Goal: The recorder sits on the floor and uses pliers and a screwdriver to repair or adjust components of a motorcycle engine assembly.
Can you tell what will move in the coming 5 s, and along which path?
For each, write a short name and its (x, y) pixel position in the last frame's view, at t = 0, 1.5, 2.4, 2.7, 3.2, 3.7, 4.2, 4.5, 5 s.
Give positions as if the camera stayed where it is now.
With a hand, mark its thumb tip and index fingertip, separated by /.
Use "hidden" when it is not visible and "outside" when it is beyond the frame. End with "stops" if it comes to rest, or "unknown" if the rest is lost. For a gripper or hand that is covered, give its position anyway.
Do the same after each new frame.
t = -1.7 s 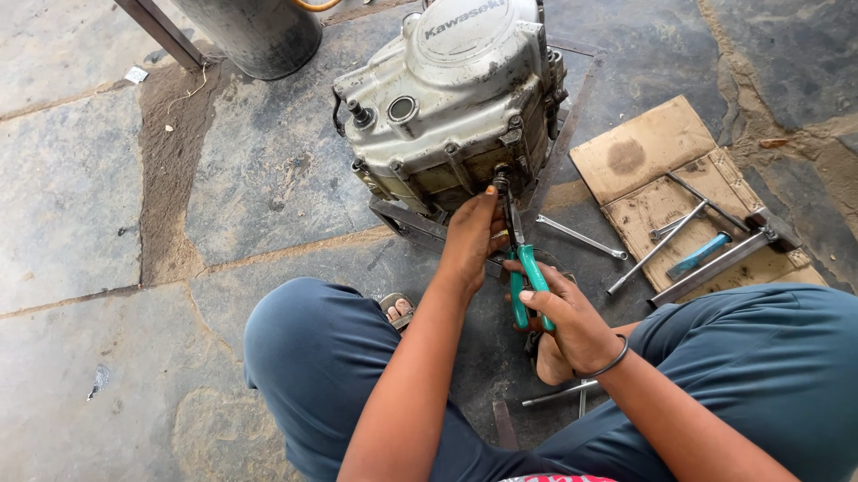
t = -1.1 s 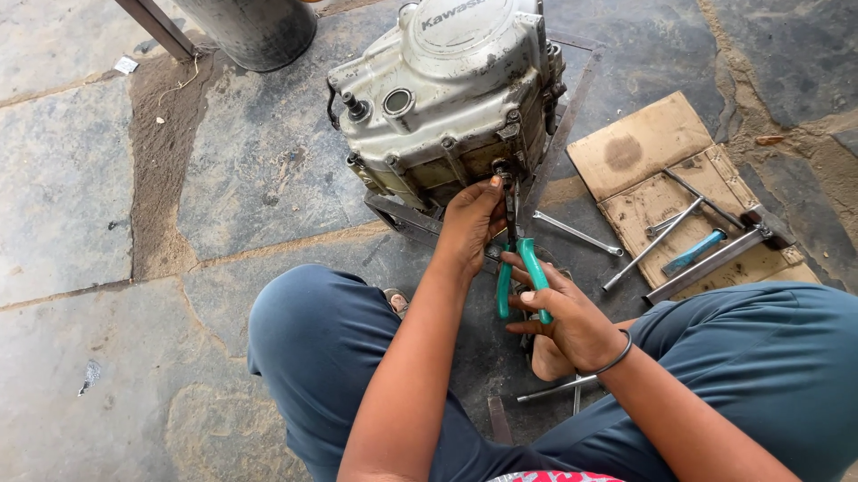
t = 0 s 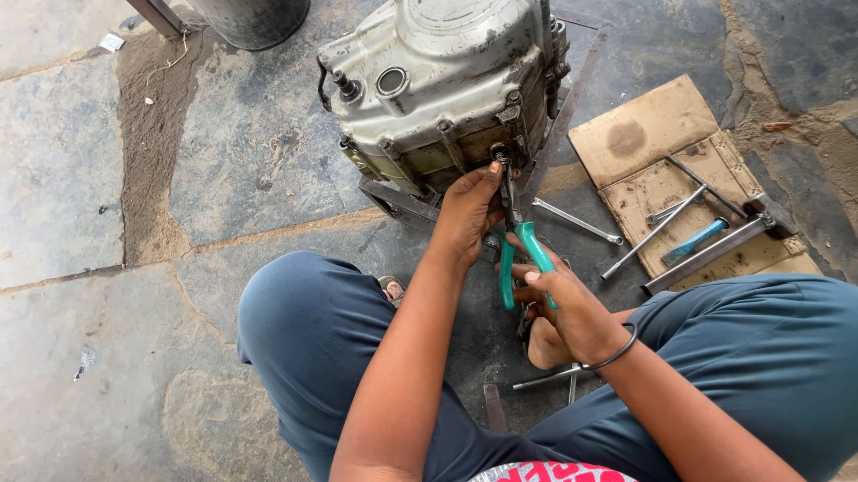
teal-handled long-nose pliers: (517, 234) (509, 234) (514, 229) (504, 242) (510, 241) (511, 242) (494, 243) (497, 242) (519, 259)
left hand: (496, 167)/(508, 172) (488, 171)/(505, 171) (493, 164)/(510, 173) (486, 172)/(498, 180) (484, 165)/(511, 174) (480, 165)/(510, 175) (475, 160)/(505, 173) (476, 172)/(505, 181) (485, 169)/(500, 173)
right hand: (535, 276)/(511, 237) (514, 266)/(497, 251) (535, 246)/(487, 250) (520, 259)/(476, 255) (514, 269)/(500, 259) (509, 272)/(498, 262) (515, 260)/(470, 253) (518, 256)/(477, 242) (521, 285)/(516, 273)

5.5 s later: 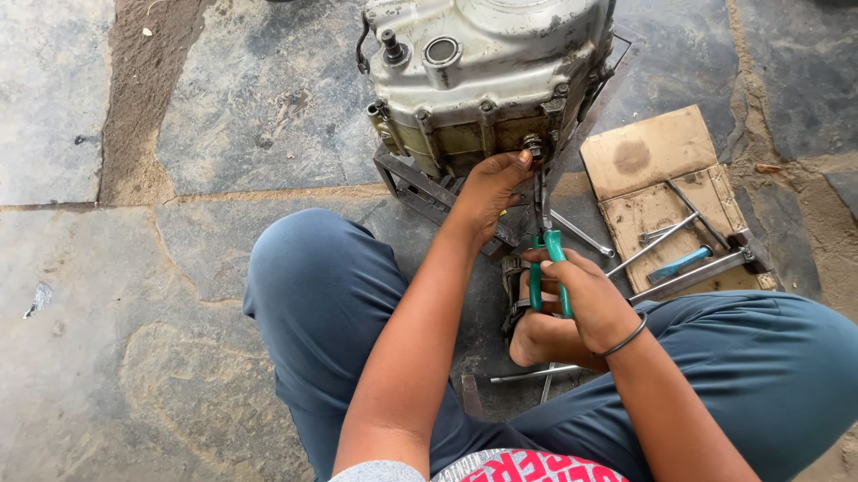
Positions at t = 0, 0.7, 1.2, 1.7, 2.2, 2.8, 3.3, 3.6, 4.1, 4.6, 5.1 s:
teal-handled long-nose pliers: (546, 241) (543, 229) (526, 225) (535, 211) (542, 212) (535, 233) (537, 221) (537, 218) (530, 215) stops
left hand: (526, 153)/(534, 160) (525, 152)/(533, 162) (513, 152)/(532, 173) (502, 202)/(540, 227) (548, 198)/(558, 218) (524, 222)/(533, 233) (520, 218)/(538, 227) (522, 218)/(541, 225) (508, 209)/(517, 222) (509, 190)/(541, 212) (565, 217)/(535, 216)
right hand: (547, 265)/(524, 258) (543, 254)/(524, 243) (542, 246)/(514, 242) (557, 225)/(531, 224) (558, 211)/(536, 219) (532, 230)/(520, 248) (541, 243)/(526, 233) (542, 238)/(526, 229) (545, 215)/(543, 208) (541, 205)/(542, 204) (564, 197)/(528, 212)

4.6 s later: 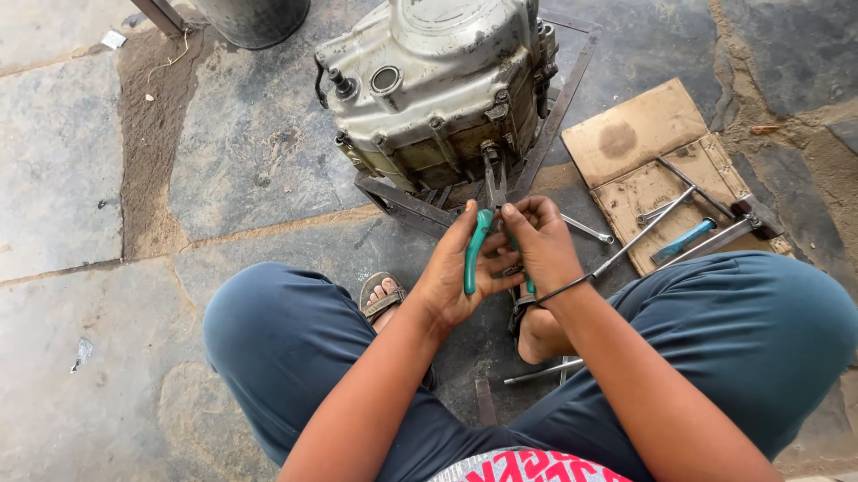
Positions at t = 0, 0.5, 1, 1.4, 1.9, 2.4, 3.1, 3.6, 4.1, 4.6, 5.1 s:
teal-handled long-nose pliers: (497, 221) (502, 216) (502, 222) (510, 235) (506, 229) (506, 225) (506, 228) (508, 224) (497, 223) (501, 224) (510, 234)
left hand: (468, 204)/(506, 218) (530, 220)/(506, 222) (508, 224)/(492, 211) (486, 226)/(506, 225) (466, 215)/(504, 221) (468, 212)/(526, 234) (481, 213)/(515, 208) (480, 210)/(516, 203) (482, 206)/(488, 212) (497, 202)/(502, 233) (522, 190)/(532, 231)
right hand: (507, 211)/(511, 210) (531, 200)/(501, 218) (528, 252)/(522, 247) (517, 262)/(505, 259) (515, 258)/(504, 256) (517, 250)/(507, 247) (516, 264)/(507, 257) (516, 254)/(508, 248) (523, 240)/(498, 255) (535, 222)/(505, 235) (545, 236)/(495, 252)

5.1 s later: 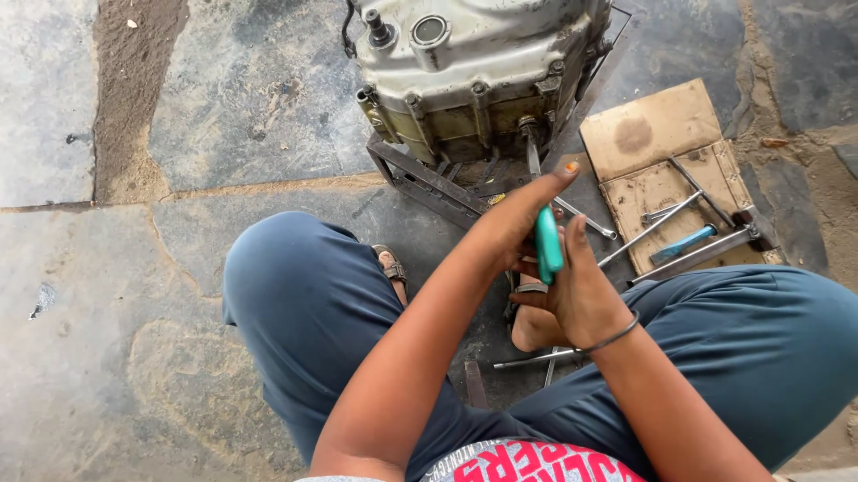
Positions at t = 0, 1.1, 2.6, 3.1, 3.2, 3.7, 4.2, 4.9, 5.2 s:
teal-handled long-nose pliers: (543, 214) (545, 215) (539, 209) (536, 202) (534, 204) (530, 220) (541, 206) (540, 198) (539, 197)
left hand: (566, 170)/(562, 215) (579, 179)/(560, 196) (520, 171)/(525, 184) (504, 166)/(517, 171) (498, 162)/(522, 175) (533, 206)/(536, 230) (538, 229)/(542, 214) (542, 218)/(546, 206) (528, 192)/(566, 203)
right hand: (585, 220)/(523, 232) (567, 221)/(537, 229) (548, 241)/(523, 227) (553, 230)/(524, 223) (560, 234)/(526, 230) (536, 237)/(526, 240) (554, 250)/(525, 219) (561, 236)/(530, 219) (583, 228)/(541, 225)

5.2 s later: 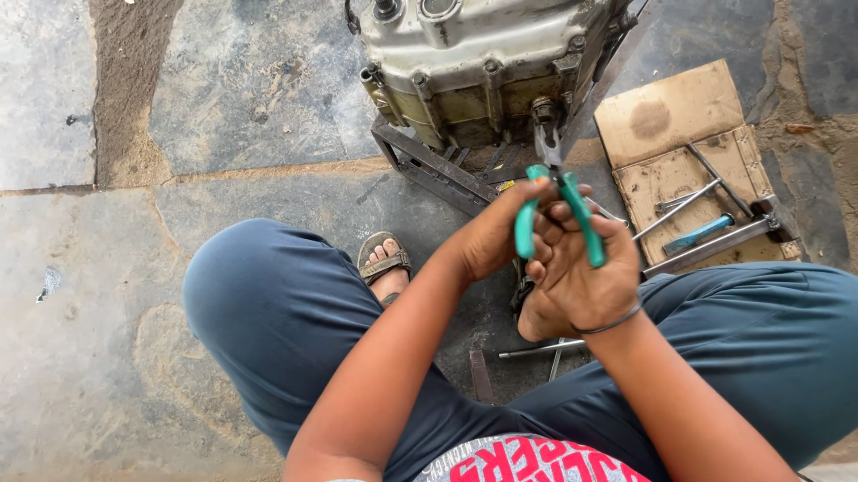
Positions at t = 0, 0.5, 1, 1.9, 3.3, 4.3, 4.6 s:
teal-handled long-nose pliers: (554, 183) (540, 191) (548, 215) (557, 202) (559, 197) (548, 188) (547, 190)
left hand: (543, 178)/(583, 190) (564, 197)/(568, 209) (524, 180)/(565, 227) (533, 169)/(572, 219) (540, 177)/(561, 198) (528, 169)/(559, 194) (540, 173)/(549, 194)
right hand: (601, 217)/(555, 214) (564, 224)/(542, 232) (533, 246)/(530, 256) (548, 243)/(542, 248) (551, 226)/(547, 242) (546, 218)/(543, 237) (570, 214)/(542, 220)

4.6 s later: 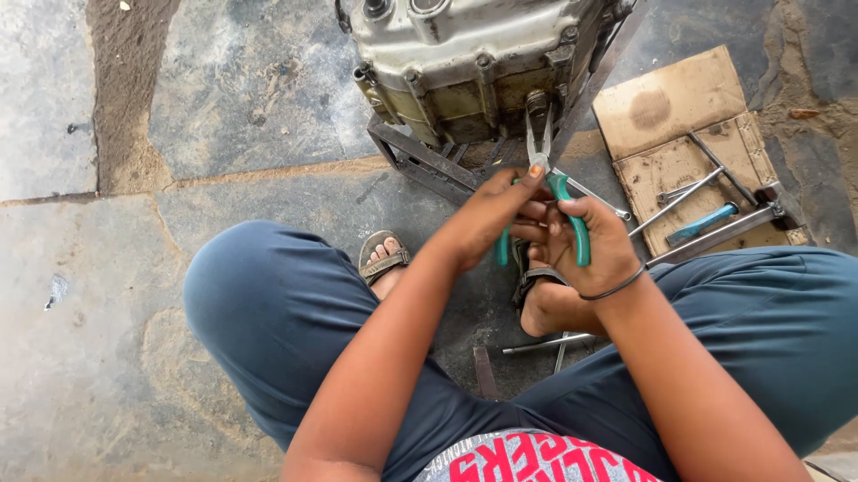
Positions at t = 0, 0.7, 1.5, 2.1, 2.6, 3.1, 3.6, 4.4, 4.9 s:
teal-handled long-nose pliers: (542, 183) (539, 193) (555, 201) (552, 197) (551, 189) (551, 192) (550, 186) (549, 178) (541, 171)
left hand: (534, 167)/(544, 188) (568, 186)/(562, 201) (548, 171)/(552, 207) (540, 165)/(550, 194) (535, 153)/(546, 175) (530, 154)/(555, 213) (529, 152)/(556, 207) (536, 143)/(546, 168) (520, 134)/(558, 156)
right hand: (567, 207)/(538, 214) (555, 211)/(531, 218) (554, 246)/(540, 223) (550, 243)/(538, 226) (552, 229)/(538, 221) (553, 214)/(538, 221) (550, 209)/(537, 217) (544, 197)/(537, 202) (535, 187)/(522, 199)

